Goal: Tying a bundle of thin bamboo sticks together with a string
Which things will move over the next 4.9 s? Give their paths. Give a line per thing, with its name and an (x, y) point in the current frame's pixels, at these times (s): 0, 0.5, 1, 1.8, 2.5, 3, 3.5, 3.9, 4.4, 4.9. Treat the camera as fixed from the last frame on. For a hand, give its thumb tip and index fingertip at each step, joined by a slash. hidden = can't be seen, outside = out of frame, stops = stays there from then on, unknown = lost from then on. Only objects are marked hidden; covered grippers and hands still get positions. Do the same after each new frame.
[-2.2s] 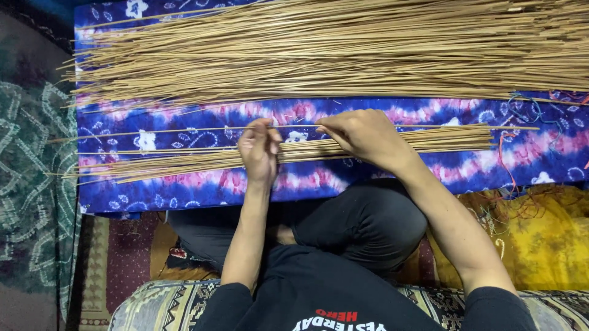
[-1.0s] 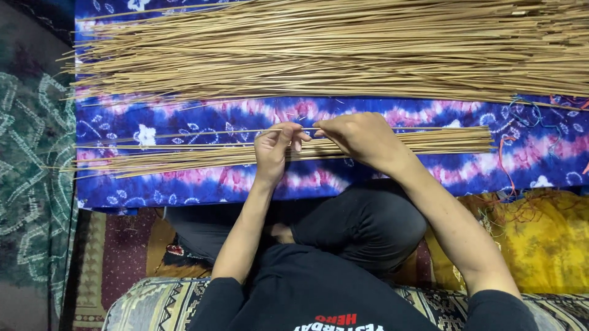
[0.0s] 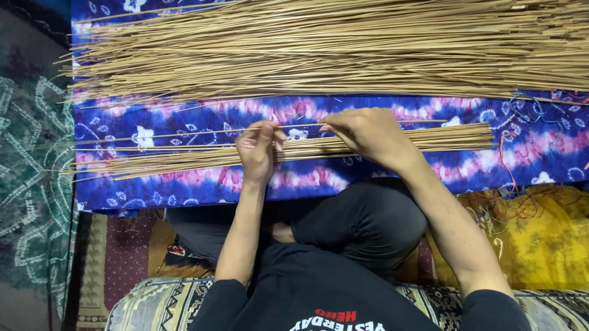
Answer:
thin bamboo stick: (214, 131) (193, 143) (182, 150) (181, 170) (167, 213) (178, 219) (161, 146) (160, 130) (159, 140) (159, 132)
left hand: (268, 126)/(275, 124) (290, 128)/(296, 128) (290, 128)/(297, 128) (323, 129)/(331, 125) (341, 138)/(347, 135) (336, 136)/(339, 134) (328, 131)/(330, 123) (330, 132)/(334, 126) (330, 130)/(346, 134) (323, 121)/(330, 114)
right hand: (329, 127)/(323, 127) (328, 128)/(322, 128) (334, 124)/(330, 125) (363, 113)/(355, 111) (342, 127)/(342, 128) (352, 119)/(351, 122) (356, 117)/(353, 128) (345, 130)/(344, 135) (356, 125)/(352, 124) (363, 124)/(357, 125)

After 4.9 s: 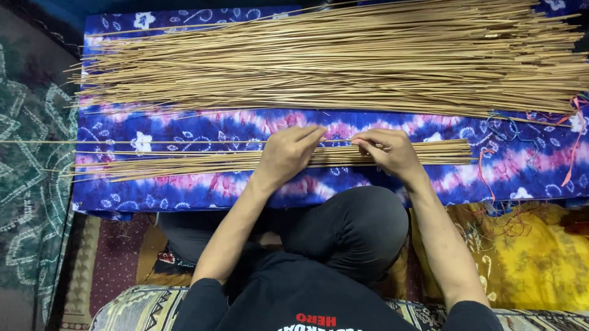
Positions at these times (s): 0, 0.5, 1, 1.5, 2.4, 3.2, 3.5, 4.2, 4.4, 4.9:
thin bamboo stick: (164, 143) (166, 156) (176, 161) (189, 152) (190, 148) (193, 150) (198, 155) (243, 155) (259, 153) (260, 158)
left hand: (319, 137)/(325, 131) (320, 138)/(325, 135) (319, 142)/(320, 141) (332, 140)/(312, 142) (332, 142)/(304, 145) (334, 145)/(315, 147) (323, 144)/(326, 144) (329, 153)/(334, 149) (328, 152)/(332, 152) (328, 158)/(330, 159)
right hand: (356, 141)/(351, 141) (363, 134)/(360, 131) (360, 138)/(352, 133) (358, 134)/(349, 134) (347, 135)/(339, 135) (348, 140)/(340, 140) (352, 142)/(355, 121) (385, 152)/(376, 147) (396, 153)/(394, 150) (390, 157)/(388, 154)

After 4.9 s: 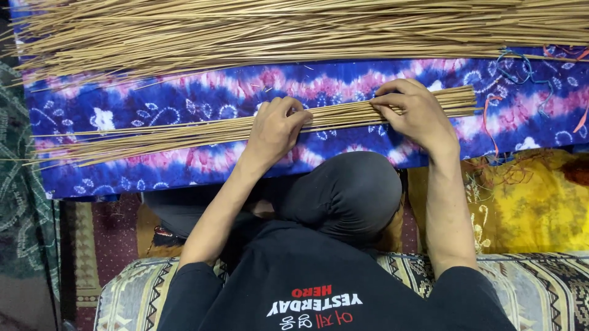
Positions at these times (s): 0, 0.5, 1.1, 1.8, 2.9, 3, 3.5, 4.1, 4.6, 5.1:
thin bamboo stick: hidden hidden hidden (163, 88) (154, 105) (154, 106) (151, 103) (147, 98) (151, 99) (153, 101)
left hand: (306, 116)/(309, 118) (279, 78)/(276, 81) (256, 52)/(252, 38) (269, 69)/(269, 64) (276, 80)/(263, 84) (281, 81)/(266, 84) (282, 78)/(281, 75) (282, 83)/(262, 88) (282, 83)/(279, 84) (282, 85)/(286, 84)
right hand: (378, 109)/(375, 105) (359, 64)/(356, 56) (343, 30)/(343, 29) (315, 64)/(303, 60) (315, 70)/(312, 66) (310, 74)/(307, 72) (307, 71)/(302, 71) (311, 73)/(308, 70) (312, 73)/(310, 74) (313, 73)/(313, 75)

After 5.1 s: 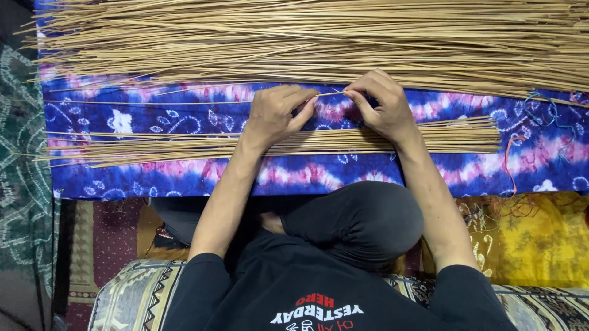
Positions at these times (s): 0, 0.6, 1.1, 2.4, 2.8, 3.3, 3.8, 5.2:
left hand: (314, 99)/(317, 98) (316, 101)/(310, 105) (318, 103)/(297, 110) (318, 100)/(309, 103) (318, 102)/(304, 105) (319, 104)/(297, 111) (320, 100)/(322, 100) (313, 100)/(312, 103)
right hand: (345, 90)/(345, 92) (343, 92)/(342, 95) (338, 97)/(338, 99) (342, 96)/(340, 97) (341, 97)/(339, 98) (338, 98)/(338, 102) (336, 102)/(332, 100) (357, 105)/(348, 108)

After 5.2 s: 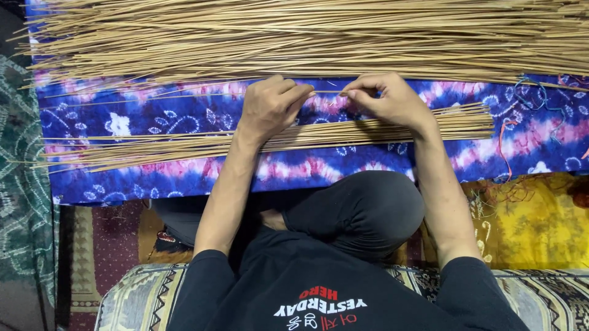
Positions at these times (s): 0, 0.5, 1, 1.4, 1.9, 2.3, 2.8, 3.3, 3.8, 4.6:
thin bamboo stick: (179, 97) (174, 92) (168, 101) (177, 103) (191, 100) (187, 104) (182, 100) (177, 99) (179, 105) (182, 100)
left hand: (309, 91)/(308, 94) (306, 82)/(307, 82) (305, 81)/(304, 83) (296, 79)/(296, 77) (302, 83)/(302, 85) (304, 89)/(309, 85) (308, 91)/(309, 90) (313, 92)/(312, 92) (310, 90)/(312, 89) (306, 90)/(309, 88)
right hand: (352, 95)/(344, 98) (363, 86)/(353, 86) (353, 82)/(344, 85) (384, 70)/(376, 48) (388, 51)/(385, 66) (356, 90)/(345, 86) (357, 97)/(343, 91) (351, 99)/(340, 93) (356, 94)/(343, 89) (357, 96)/(343, 91)

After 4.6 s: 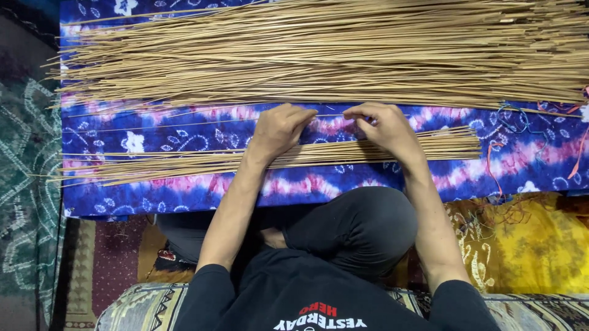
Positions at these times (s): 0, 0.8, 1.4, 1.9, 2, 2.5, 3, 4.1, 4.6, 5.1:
left hand: (312, 117)/(314, 114) (304, 118)/(308, 116) (304, 117)/(304, 117) (304, 116)/(303, 118) (308, 120)/(306, 121) (302, 115)/(299, 117) (299, 115)/(290, 118) (308, 121)/(293, 121) (309, 121)/(289, 124) (309, 120)/(289, 128)
right hand: (359, 123)/(346, 118) (328, 113)/(325, 109) (328, 112)/(323, 110) (331, 113)/(328, 110) (324, 118)/(320, 115) (335, 111)/(329, 108) (331, 110)/(330, 108) (327, 112)/(327, 113) stops

